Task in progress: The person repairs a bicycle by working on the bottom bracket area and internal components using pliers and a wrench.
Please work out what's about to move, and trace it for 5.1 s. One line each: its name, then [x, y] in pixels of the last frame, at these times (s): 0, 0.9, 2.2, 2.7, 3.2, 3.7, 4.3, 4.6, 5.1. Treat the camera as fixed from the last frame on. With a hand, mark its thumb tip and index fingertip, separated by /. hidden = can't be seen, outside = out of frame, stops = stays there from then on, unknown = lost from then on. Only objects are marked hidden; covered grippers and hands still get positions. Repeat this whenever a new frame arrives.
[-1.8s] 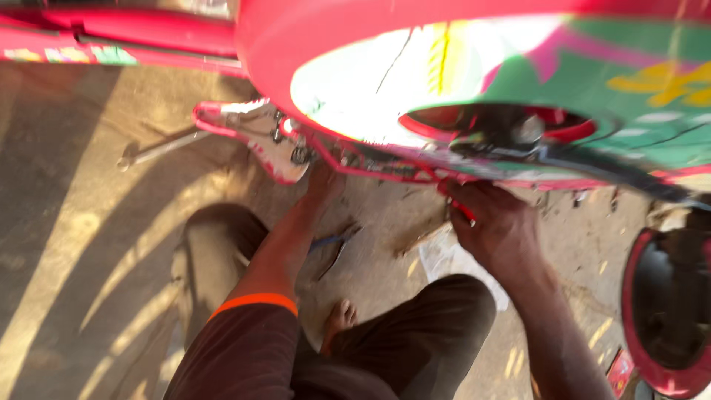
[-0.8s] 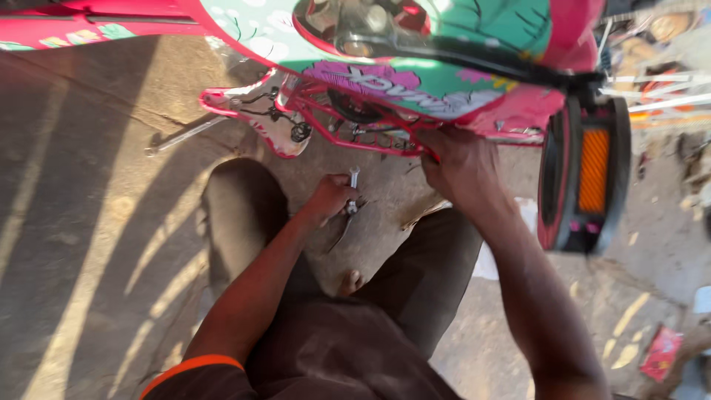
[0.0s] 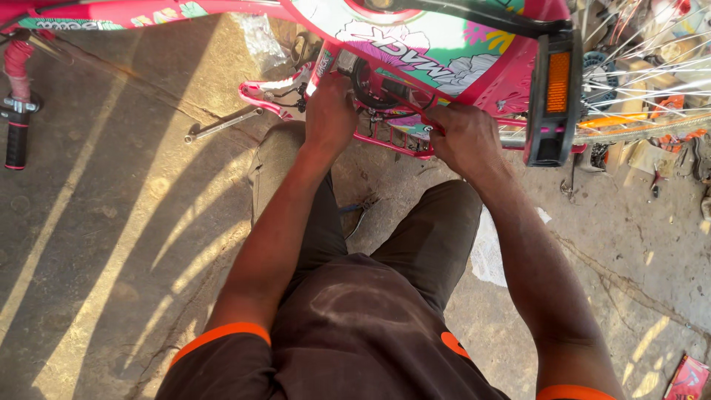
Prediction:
left hand: [344, 98]/[350, 87] [367, 67]/[367, 62] [360, 62]/[362, 66] [360, 90]/[360, 83] [361, 68]/[361, 69] [358, 68]/[363, 68] [358, 73]/[357, 68] [359, 67]/[360, 67] [359, 55]/[362, 53]

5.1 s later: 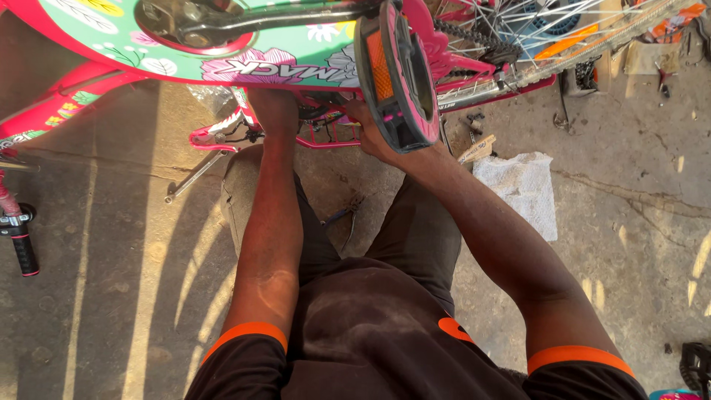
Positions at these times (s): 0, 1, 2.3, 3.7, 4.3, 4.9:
left hand: [280, 77]/[283, 74] [289, 117]/[285, 110] [271, 102]/[263, 90] [284, 102]/[279, 96] [279, 127]/[281, 127] [300, 132]/[296, 106]
right hand: [361, 126]/[348, 103] [364, 136]/[352, 124] [364, 146]/[362, 116] [373, 148]/[371, 133] [377, 154]/[366, 124] [343, 164]/[340, 158]

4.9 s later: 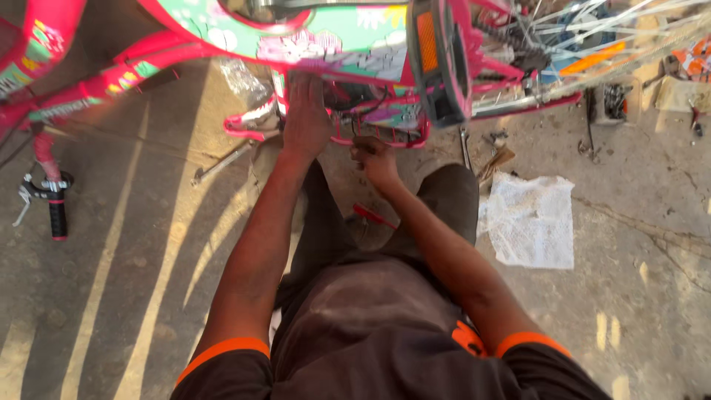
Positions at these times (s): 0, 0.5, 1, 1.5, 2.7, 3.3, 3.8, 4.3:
left hand: [319, 117]/[318, 90] [315, 94]/[315, 95] [335, 117]/[346, 92] [347, 131]/[346, 112] [335, 119]/[335, 116] [326, 131]/[328, 124] [337, 130]/[338, 122] [346, 123]/[348, 110]
right hand: [358, 154]/[355, 149] [359, 117]/[369, 94] [352, 134]/[353, 126] [338, 126]/[344, 115] [342, 136]/[342, 130] [342, 122]/[341, 125] [341, 149]/[343, 143] [349, 124]/[352, 127]

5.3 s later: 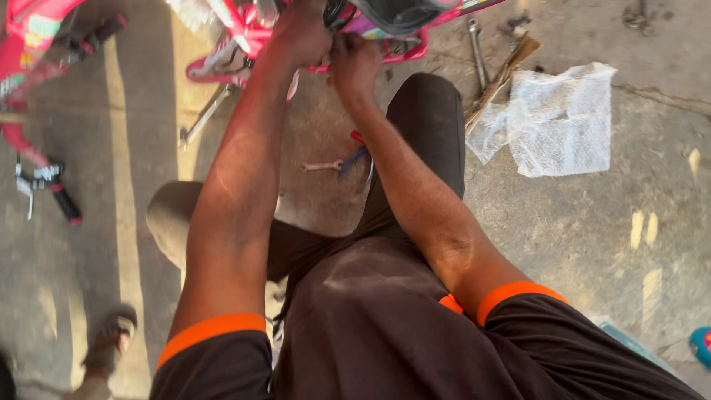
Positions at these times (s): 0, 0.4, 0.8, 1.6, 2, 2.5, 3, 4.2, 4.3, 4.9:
left hand: [338, 29]/[329, 6] [343, 18]/outside [339, 15]/outside [343, 32]/[343, 9] [345, 47]/[338, 10] [341, 44]/[340, 6] [344, 44]/[344, 5] [340, 39]/[341, 18] stops
right hand: [339, 28]/[336, 43] [345, 42]/[343, 39] [279, 139]/[274, 129] [366, 99]/[366, 93] [348, 45]/[347, 39] [346, 33]/[344, 35] [349, 45]/[351, 38] [335, 45]/[349, 42] [333, 42]/[341, 41] [340, 43]/[338, 41]

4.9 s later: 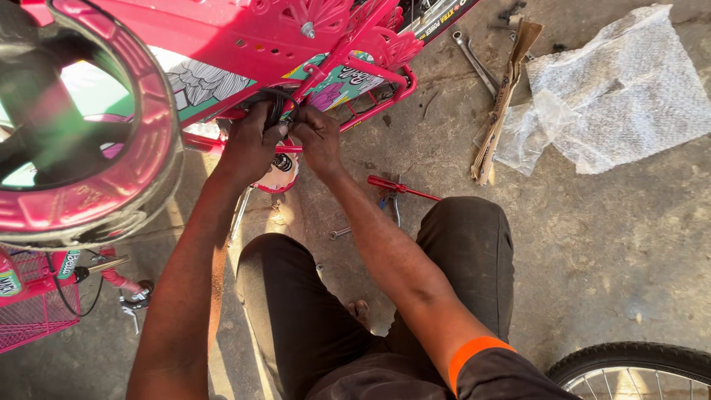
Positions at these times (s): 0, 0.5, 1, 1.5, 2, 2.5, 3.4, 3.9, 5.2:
blue-handled pliers: [389, 202] [389, 202] [384, 209] [359, 190] [333, 133] [328, 119] [326, 112] [326, 128] [359, 120]
left hand: [282, 130]/[277, 109] [282, 133]/[274, 107] [280, 125]/[271, 102] [277, 124]/[272, 98] [279, 124]/[271, 102] [282, 124]/[274, 100] [282, 125]/[273, 98] [280, 128]/[274, 100] [291, 115]/[280, 88]
right hand: [293, 128]/[292, 126] [303, 135]/[306, 136] [382, 203]/[403, 193] [353, 201]/[349, 201] [357, 156]/[337, 126] [369, 123]/[332, 108] [369, 100]/[327, 94] [359, 135]/[345, 130] [381, 123]/[349, 102]

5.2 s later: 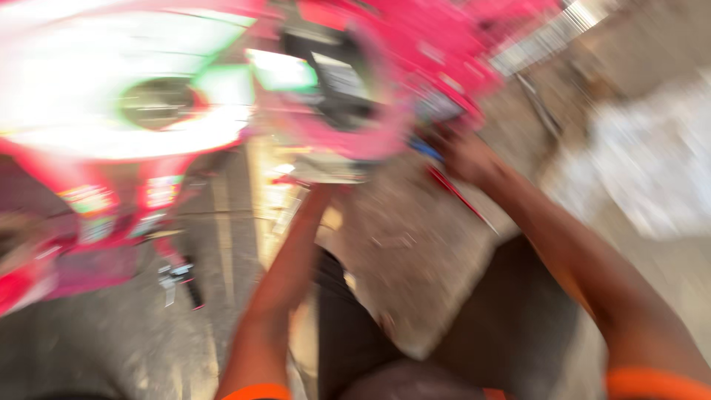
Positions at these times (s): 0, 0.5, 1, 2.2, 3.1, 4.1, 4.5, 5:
blue-handled pliers: [422, 147] [396, 140] [437, 221] stops
left hand: [364, 128]/[361, 103] [356, 114]/[348, 95] [360, 139]/[360, 120] [359, 135]/[352, 114] [364, 134]/[360, 116] [365, 138]/[362, 115] [320, 160]/[325, 141] [315, 204]/[317, 200]
right hand: [445, 153]/[420, 128] [413, 149]/[411, 124] [385, 147]/[388, 131] [373, 141]/[379, 123] [366, 137]/[363, 137] [378, 136]/[375, 135] [392, 166]/[395, 173] [379, 149]/[375, 143]

